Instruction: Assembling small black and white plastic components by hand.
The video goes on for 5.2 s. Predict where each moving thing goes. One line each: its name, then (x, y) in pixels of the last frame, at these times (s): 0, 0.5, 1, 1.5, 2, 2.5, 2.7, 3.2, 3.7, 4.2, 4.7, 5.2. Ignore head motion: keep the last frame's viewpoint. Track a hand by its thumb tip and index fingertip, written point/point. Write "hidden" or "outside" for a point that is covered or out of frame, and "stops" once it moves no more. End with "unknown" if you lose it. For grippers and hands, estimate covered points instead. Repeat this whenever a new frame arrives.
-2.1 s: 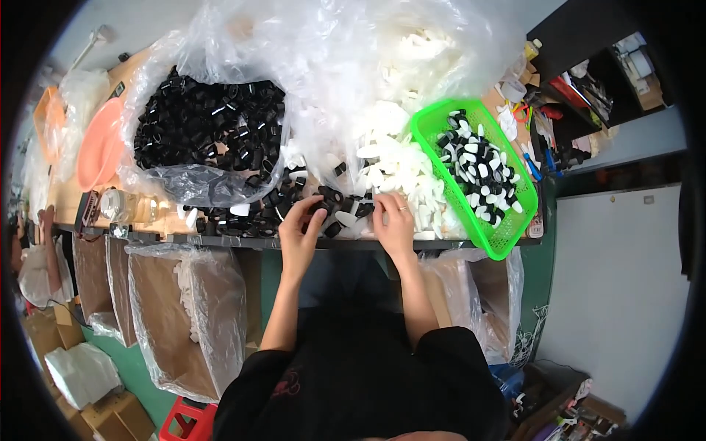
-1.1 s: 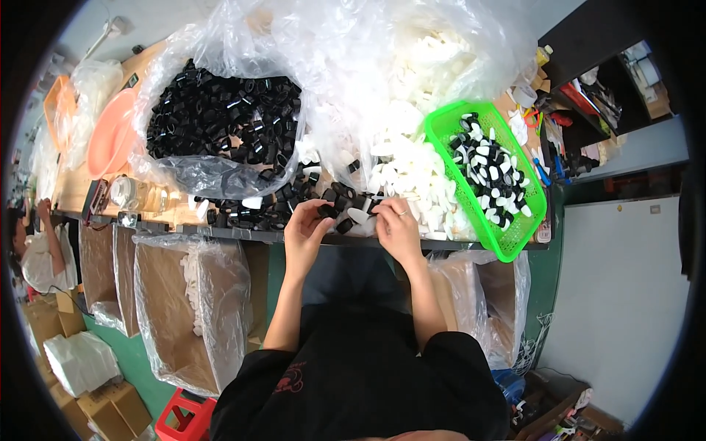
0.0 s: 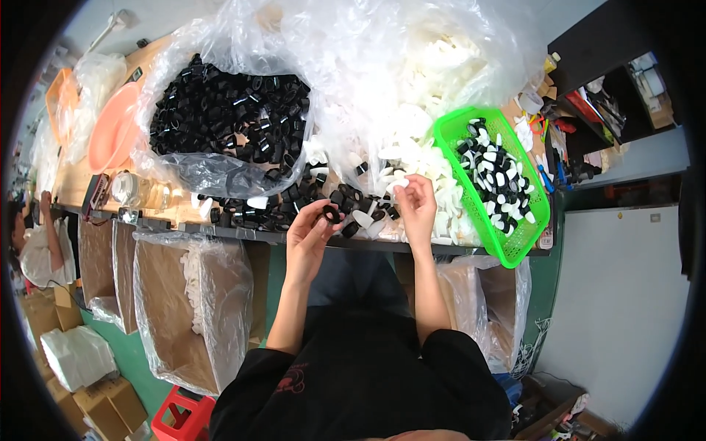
black plastic sleeve: (331, 214) (347, 219) (364, 224) (361, 227) (362, 225) (371, 224) (370, 227) (367, 229) (378, 226) (376, 219) (373, 228) (367, 239)
white plastic insert: (402, 182) (364, 224) (358, 224) (371, 231) (362, 226) (361, 227) (359, 231) (357, 238) (367, 231) (359, 224) (358, 233) (367, 239)
left hand: (324, 222)/(325, 202) (341, 226)/(340, 211) (354, 232)/(354, 219) (350, 229)/(351, 225) (343, 230)/(345, 230) (356, 230)/(359, 230) (352, 229)/(351, 233) (355, 236)/(352, 236) (364, 238)/(359, 234) (365, 233)/(358, 232) (356, 239)/(353, 235) (356, 247)/(358, 229)
right hand: (396, 190)/(402, 178) (364, 229)/(368, 218) (371, 230)/(376, 219) (365, 237)/(373, 222) (359, 238)/(383, 217) (366, 237)/(377, 223) (366, 238)/(375, 227) (368, 241)/(373, 228) (377, 234)/(374, 224) (380, 228)/(376, 221) (374, 236)/(371, 227) (366, 248)/(379, 234)

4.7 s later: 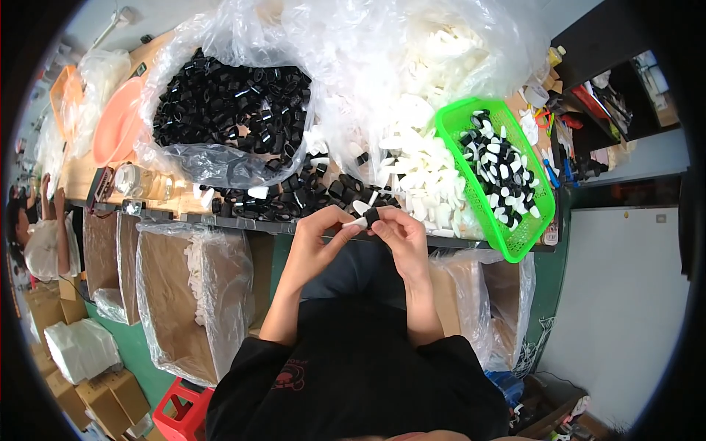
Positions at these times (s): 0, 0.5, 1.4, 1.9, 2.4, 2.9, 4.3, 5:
black plastic sleeve: (372, 217) (365, 228) (355, 240) (305, 220) (313, 218) (323, 205) (343, 217) (319, 210)
white plastic insert: (356, 223) (365, 228) (355, 240) (303, 234) (313, 218) (323, 205) hidden (319, 210)
left hand: (354, 229)/(352, 224) (354, 237)/(356, 218) (349, 243)/(353, 232) (300, 220)/(302, 206) (314, 227)/(309, 209) (323, 215)/(318, 197) (347, 227)/(341, 207) (319, 218)/(313, 201)
right hand: (373, 226)/(370, 216) (364, 237)/(376, 223) (358, 250)/(368, 228) (358, 199)/(355, 195) (339, 171)/(337, 168) (340, 175)/(342, 172) (353, 229)/(350, 219) (364, 186)/(362, 180)

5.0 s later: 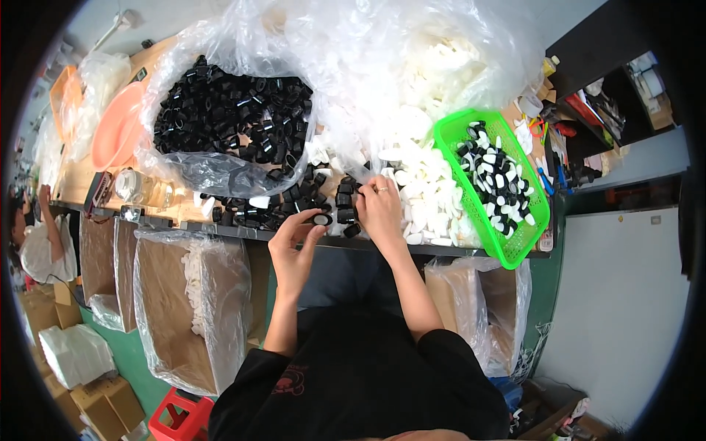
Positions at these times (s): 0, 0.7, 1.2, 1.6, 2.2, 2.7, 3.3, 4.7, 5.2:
black plastic sleeve: (321, 219) (315, 211) (340, 219) (342, 227) hidden hidden hidden hidden hidden
black plastic sleeve: hidden hidden hidden hidden hidden (291, 196) (336, 206) (345, 209) (349, 215)
white plastic insert: hidden hidden hidden hidden hidden hidden (386, 175) (361, 214) (362, 219)
left hand: (321, 227)/(315, 211) (309, 218)/(309, 204) (335, 229)/(335, 218) (337, 234)/(338, 227) (279, 183)/(280, 168) (286, 201)/(281, 196) (329, 211)/(331, 190) (337, 212)/(342, 201) (338, 214)/(334, 205)
right hand: (363, 196)/(362, 191) (335, 202)/(332, 196) (342, 224)/(345, 218) (345, 231)/(345, 223) (490, 210)/(497, 201) (394, 200)/(395, 187) (386, 193)/(385, 188) (360, 219)/(366, 200) (350, 225)/(368, 203)

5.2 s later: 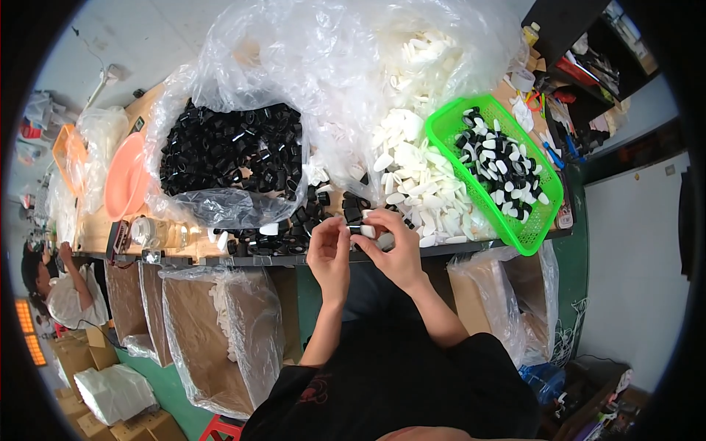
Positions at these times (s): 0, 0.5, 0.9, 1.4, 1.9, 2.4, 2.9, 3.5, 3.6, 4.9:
black plastic sleeve: (354, 229) (360, 228) (366, 228) (370, 224) (363, 231) (371, 222) (365, 225) (310, 238) (311, 238) (331, 232)
white plastic insert: (367, 232) (347, 232) (351, 232) (354, 231) (350, 235) (357, 233) (353, 235) (311, 240) (312, 240) (331, 232)
left hand: (344, 231)/(338, 223) (337, 230)/(338, 227) (342, 231)/(346, 238) (355, 234)/(355, 235) (353, 239)/(353, 234) (354, 240)/(355, 232) (359, 239)/(356, 235) (312, 242)/(307, 232) (314, 242)/(308, 232) (335, 240)/(324, 224)
right hand: (356, 239)/(369, 215) (359, 242)/(366, 228) (367, 236)/(369, 226) (370, 236)/(370, 225) (365, 244)/(373, 228) (371, 236)/(383, 221) (371, 232)/(379, 218) (371, 194)/(367, 188) (369, 188)/(366, 181) (359, 216)/(358, 207)

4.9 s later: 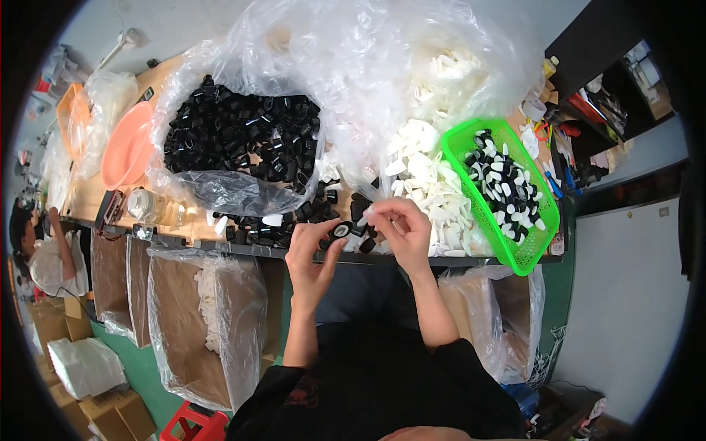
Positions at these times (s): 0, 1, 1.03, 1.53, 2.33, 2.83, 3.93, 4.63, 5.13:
black plastic sleeve: (341, 230) (356, 235) (355, 235) (350, 236) (323, 232) (340, 223) (348, 227) (358, 234) hidden
white plastic insert: (341, 230) hidden hidden hidden (323, 232) (340, 223) hidden hidden hidden
left hand: (343, 238)/(335, 221) (358, 247)/(354, 225) unknown
right hand: (370, 218)/(371, 209) (368, 240)/(364, 237) (368, 241)/(363, 238) (372, 240)/(355, 237) (371, 171)/(369, 166) (382, 178)/(381, 173) (362, 237)/(353, 231) (362, 241)/(359, 232) (503, 213)/(517, 198)

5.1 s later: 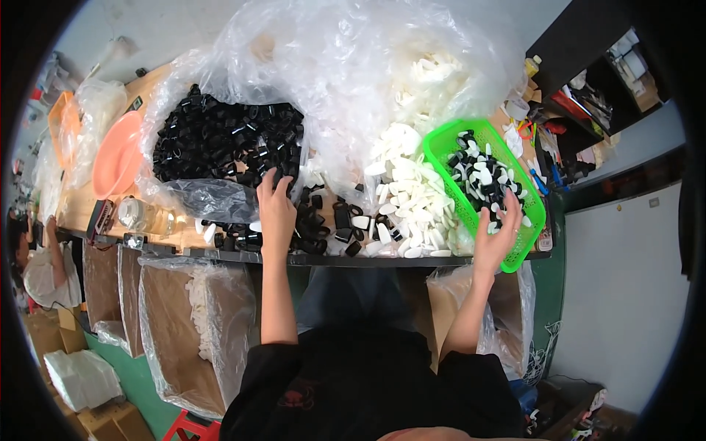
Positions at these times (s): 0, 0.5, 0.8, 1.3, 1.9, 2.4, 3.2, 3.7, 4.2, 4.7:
black plastic sleeve: hidden (289, 196) (323, 211) (350, 231) (352, 232) (364, 231) (365, 226) (366, 233) (361, 242) (366, 226)
white plastic insert: hidden hidden (392, 200) (363, 233) (354, 233) (348, 233) (350, 237) (351, 243) (362, 242) (356, 235)
left hand: (282, 197)/(288, 179) (290, 204)/(284, 189) (324, 220)/(319, 200) (352, 240)/(351, 217) (351, 239)/(355, 213) (341, 237)/(333, 217) (347, 238)/(344, 241) (356, 244)/(353, 244) (354, 247)/(353, 232) (349, 236)/(354, 237)
right hand: (487, 212)/(501, 196) (380, 209)/(380, 198) (391, 210)/(397, 201) (369, 237)/(371, 228) (363, 236)/(362, 227) (360, 246)/(380, 221) (366, 238)/(369, 224) (367, 246)/(370, 232) (362, 252)/(373, 239) (366, 240)/(367, 225)

